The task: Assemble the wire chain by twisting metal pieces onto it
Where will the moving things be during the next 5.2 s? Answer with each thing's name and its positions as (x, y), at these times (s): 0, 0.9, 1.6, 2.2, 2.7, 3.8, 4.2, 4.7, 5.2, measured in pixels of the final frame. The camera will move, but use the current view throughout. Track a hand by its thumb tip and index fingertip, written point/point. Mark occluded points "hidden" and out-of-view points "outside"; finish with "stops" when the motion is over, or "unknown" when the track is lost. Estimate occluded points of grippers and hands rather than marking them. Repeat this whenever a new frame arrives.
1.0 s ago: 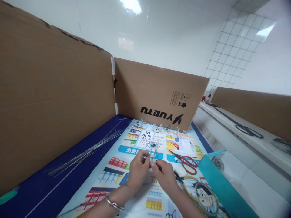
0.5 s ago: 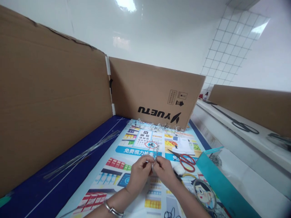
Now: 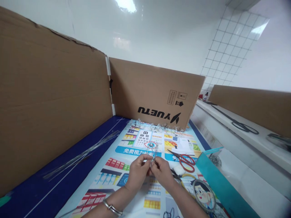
silver wire chain bundle: (154, 151) (148, 146) (149, 148) (152, 148) (151, 148) (147, 148) (150, 149) (151, 150) (153, 149)
left hand: (151, 160)/(152, 158) (145, 154)/(148, 152) (149, 157)/(153, 154) (152, 159)/(156, 159) (152, 161)/(155, 159) (145, 157)/(147, 159) (148, 160)/(151, 163) (150, 162)/(152, 165) (152, 163)/(153, 167)
right hand: (154, 163)/(156, 168) (155, 159)/(153, 161) (156, 166)/(152, 164) (156, 167)/(152, 165) (159, 164)/(156, 160) (152, 170)/(148, 162) (155, 165)/(152, 157) (157, 164)/(154, 155) (157, 164)/(153, 160)

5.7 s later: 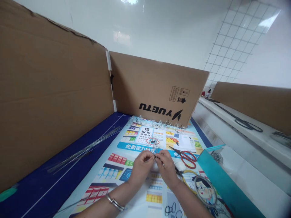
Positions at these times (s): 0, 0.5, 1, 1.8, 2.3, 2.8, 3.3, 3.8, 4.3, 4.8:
silver wire chain bundle: (154, 145) (155, 145) (157, 150) (158, 150) (158, 150) (159, 150) (159, 150) stops
left hand: (153, 157)/(154, 160) (153, 158)/(154, 156) (152, 161)/(154, 155) (150, 165)/(153, 156) (151, 164)/(156, 159) (151, 167)/(156, 161) (151, 166)/(156, 157) (151, 160)/(153, 159) stops
right hand: (158, 158)/(154, 156) (159, 157)/(156, 155) (160, 157)/(158, 156) (158, 159)/(155, 160) (157, 161)/(156, 158) (158, 159)/(156, 157) (160, 159)/(156, 158) (158, 161)/(154, 161) (158, 162)/(154, 161) (158, 162)/(155, 163)

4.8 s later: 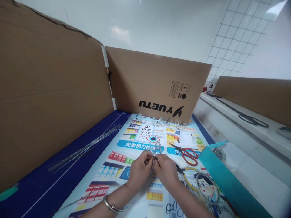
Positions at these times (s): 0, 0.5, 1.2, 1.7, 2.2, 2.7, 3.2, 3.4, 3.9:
silver wire chain bundle: (157, 149) (155, 150) (154, 153) (156, 152) (158, 154) stops
black elastic band: (155, 157) (153, 159) (154, 157) (156, 162) (159, 164) (157, 164) (156, 162) stops
left hand: (152, 158)/(153, 158) (150, 160)/(151, 158) (149, 157)/(146, 154) (153, 167)/(154, 164) (157, 161)/(153, 161) (155, 163)/(154, 164) (154, 163)/(153, 163) (153, 161)/(152, 162) (150, 161)/(152, 161)
right hand: (159, 160)/(156, 161) (157, 161)/(153, 161) (160, 158)/(159, 160) (160, 163)/(158, 166) (160, 164)/(160, 171) (161, 166)/(158, 170) (159, 165)/(158, 170) (158, 164)/(158, 169) (159, 163)/(158, 167)

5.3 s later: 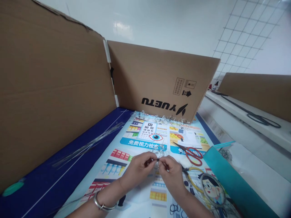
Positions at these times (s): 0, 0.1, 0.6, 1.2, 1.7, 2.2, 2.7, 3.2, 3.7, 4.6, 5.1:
silver wire chain bundle: (161, 153) (161, 153) (161, 153) (156, 157) (158, 159) (157, 163) (157, 166) (157, 168) (158, 169) (160, 169) (160, 178)
left hand: (154, 162)/(157, 160) (154, 162)/(157, 160) (153, 162)/(156, 160) (154, 162)/(156, 161) (154, 163)/(157, 162) (152, 163)/(155, 166) (151, 164)/(155, 167) (151, 163)/(156, 166) (153, 165)/(156, 168) (153, 162)/(157, 163) (160, 165)/(164, 167)
right hand: (163, 163)/(160, 166) (163, 163)/(160, 166) (162, 163)/(159, 167) (162, 161)/(159, 161) (162, 163)/(160, 168) (162, 164)/(159, 165) (162, 162)/(159, 164) (163, 164)/(159, 166) (165, 165)/(162, 165) (170, 160)/(168, 163) (167, 161)/(163, 162)

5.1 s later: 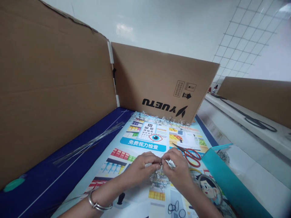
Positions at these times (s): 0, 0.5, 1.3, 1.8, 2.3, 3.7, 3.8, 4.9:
silver wire chain bundle: (159, 177) (157, 173) (158, 154) (157, 156) (157, 156) (156, 161) (157, 159) (157, 162)
black elastic band: (161, 162) (158, 164) (143, 182) (151, 171) (157, 164) hidden hidden hidden
left hand: (160, 165)/(164, 167) (158, 163)/(163, 160) (151, 159)/(155, 152) (150, 159)/(151, 153) (151, 164)/(150, 161) (148, 158)/(149, 162) (148, 158)/(150, 163) (148, 161)/(148, 163)
right hand: (166, 161)/(163, 162) (161, 171)/(158, 175) (140, 197)/(139, 203) (150, 177)/(149, 181) (165, 163)/(162, 164) (163, 165)/(157, 159) (162, 164)/(157, 158) (179, 203)/(178, 206)

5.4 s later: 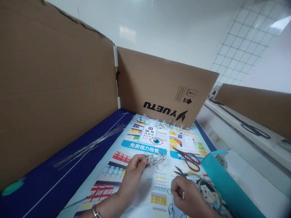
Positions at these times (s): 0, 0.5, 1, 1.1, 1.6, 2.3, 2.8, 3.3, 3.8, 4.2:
black elastic band: (170, 191) (165, 174) (161, 160) (161, 159) hidden hidden hidden hidden hidden hidden
left hand: (146, 158)/(147, 161) (148, 161)/(149, 161) (153, 170)/(152, 174) (152, 170)/(153, 174) (150, 166)/(156, 166) (147, 156)/(151, 157) (143, 157)/(146, 156) (143, 160)/(149, 157) (141, 161)/(145, 161) (140, 162)/(143, 158)
right hand: (178, 195)/(175, 197) (166, 169)/(161, 171) (163, 161)/(163, 165) (166, 162)/(163, 166) (164, 164)/(163, 170) (162, 166)/(159, 169) (161, 168)/(158, 170) (159, 173)/(154, 171) (159, 172)/(155, 172) (158, 172)/(155, 173)

